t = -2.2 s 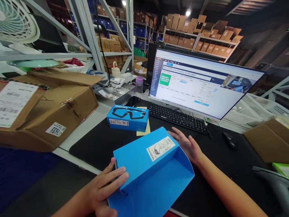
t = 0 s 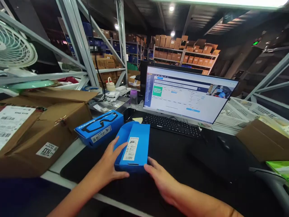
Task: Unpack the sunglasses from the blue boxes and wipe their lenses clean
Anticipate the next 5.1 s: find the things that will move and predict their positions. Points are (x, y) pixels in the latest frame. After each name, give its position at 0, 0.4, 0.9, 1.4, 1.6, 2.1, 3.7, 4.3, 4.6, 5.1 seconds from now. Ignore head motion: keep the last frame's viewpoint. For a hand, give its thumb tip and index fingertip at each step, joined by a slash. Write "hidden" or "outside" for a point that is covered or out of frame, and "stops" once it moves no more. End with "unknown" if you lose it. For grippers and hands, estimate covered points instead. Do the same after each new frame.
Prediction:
black glasses case: (209, 162) (209, 162) (190, 148) (172, 144) (170, 144) (186, 159) (177, 142) (178, 154) (175, 155) (178, 156)
gray drawstring pouch: hidden hidden hidden hidden hidden hidden (174, 141) (182, 143) (180, 146) (190, 145)
left hand: (127, 166)/(127, 143) (128, 163)/(125, 144) (199, 194)/(179, 146) (166, 140)/(165, 134) (168, 144)/(163, 134) (176, 174)/(177, 142) (169, 135)/(168, 133) (185, 163)/(180, 149) (184, 161)/(180, 154) (180, 158)/(164, 140)
right hand: (146, 162)/(144, 156) (201, 160)/(204, 141) (189, 160)/(201, 133) (183, 174)/(175, 148) (173, 165)/(174, 168) (206, 146)/(198, 136) (197, 161)/(192, 163) (181, 152)/(183, 137) (183, 154)/(183, 150) (194, 144)/(193, 144)

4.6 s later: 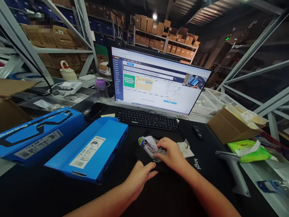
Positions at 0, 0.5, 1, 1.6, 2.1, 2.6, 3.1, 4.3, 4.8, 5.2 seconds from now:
black glasses case: (147, 157) (150, 158) (155, 159) (154, 155) (153, 153) (159, 161) (162, 159) (161, 161) (169, 156) (169, 158)
gray drawstring pouch: (152, 146) (161, 145) (188, 140) (175, 141) stops
yellow lens in sleeve: (141, 142) (145, 140) (155, 149) (149, 149) (152, 153) (170, 138) (174, 127) (172, 130) stops
left hand: (156, 162)/(153, 153) (152, 159)/(136, 141) (148, 157)/(141, 144) (150, 165)/(146, 158) (151, 179)/(153, 169) (150, 172)/(152, 166) (152, 176)/(156, 178) (150, 174)/(150, 180) (148, 182)/(152, 180) (151, 184)/(153, 180)
right hand: (155, 154)/(156, 149) (165, 143)/(165, 143) (189, 134)/(188, 134) (164, 156)/(152, 149) (155, 148)/(151, 146) (181, 134)/(179, 132) (180, 127)/(175, 126) (176, 133)/(174, 125) unknown

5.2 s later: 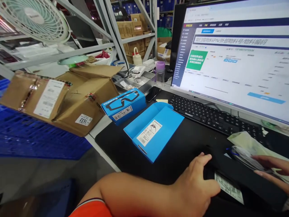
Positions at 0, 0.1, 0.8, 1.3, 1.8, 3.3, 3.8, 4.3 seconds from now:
black glasses case: (242, 184) (239, 183) (202, 144) (201, 135) stops
gray drawstring pouch: (249, 161) (247, 160) outside (217, 174) (244, 172) (241, 181) (241, 173) (211, 181)
left hand: (206, 199)/(211, 197) (206, 200)/(211, 197) (193, 153)/(195, 153) (216, 193)/(211, 152) (218, 184)/(218, 156) (210, 161)/(212, 162) (215, 168)/(209, 163) (198, 174)/(204, 159)

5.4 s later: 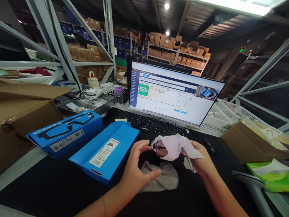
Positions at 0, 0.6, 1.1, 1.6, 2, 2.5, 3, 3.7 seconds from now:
white protective sleeve: (177, 147) (170, 153) (173, 149) (169, 151) (173, 156) (180, 159) (175, 168) (175, 168)
purple mirrored sunglasses: (171, 149) (164, 155) (166, 151) (162, 152) (155, 160) (153, 140) (165, 162) (166, 150)
left hand: (158, 168)/(148, 144) (147, 159)/(149, 154) (151, 161)/(152, 165) (147, 157)/(147, 151) (154, 160)/(157, 156) (144, 147)/(143, 145) (157, 164)/(157, 156) (152, 165)/(154, 157)
right hand: (181, 152)/(182, 145) (173, 155)/(171, 151) (175, 155)/(174, 149) (174, 155)/(172, 150) (180, 164)/(178, 158) (196, 162)/(190, 161) (188, 174)/(181, 152) (191, 159)/(185, 165)

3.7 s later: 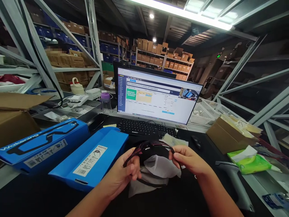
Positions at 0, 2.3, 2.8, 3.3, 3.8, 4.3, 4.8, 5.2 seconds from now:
purple mirrored sunglasses: (151, 149) (165, 162) (161, 145) (147, 131) (155, 133) (156, 136) (158, 144) (162, 144)
light gray cleaning cloth: hidden hidden (198, 151) (169, 141) (173, 133) (159, 150) (167, 144) (171, 142)
left hand: (137, 164)/(141, 157) (159, 163)/(156, 161) (147, 150)/(153, 145) (139, 136)/(140, 130) (144, 138)/(146, 135) (144, 140)/(146, 138) (149, 150)/(155, 139) (153, 151)/(160, 140)

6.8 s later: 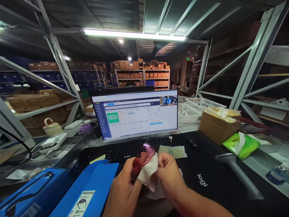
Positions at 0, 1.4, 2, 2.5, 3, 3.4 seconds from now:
purple mirrored sunglasses: (144, 159) (147, 162) (149, 168) (148, 172) (142, 175) (141, 198)
light gray cleaning cloth: (149, 171) (153, 168) (159, 162) (157, 164) (176, 144) (145, 180)
left hand: (141, 171)/(140, 162) (139, 174)/(146, 157) (140, 176)/(149, 159) (132, 179)/(146, 164) (125, 173)/(134, 158) (136, 178)/(143, 182)
right hand: (151, 172)/(162, 171) (149, 165)/(157, 162) (155, 160)/(163, 154) (149, 165)/(153, 157) (177, 151)/(187, 155) (147, 181)/(155, 186)

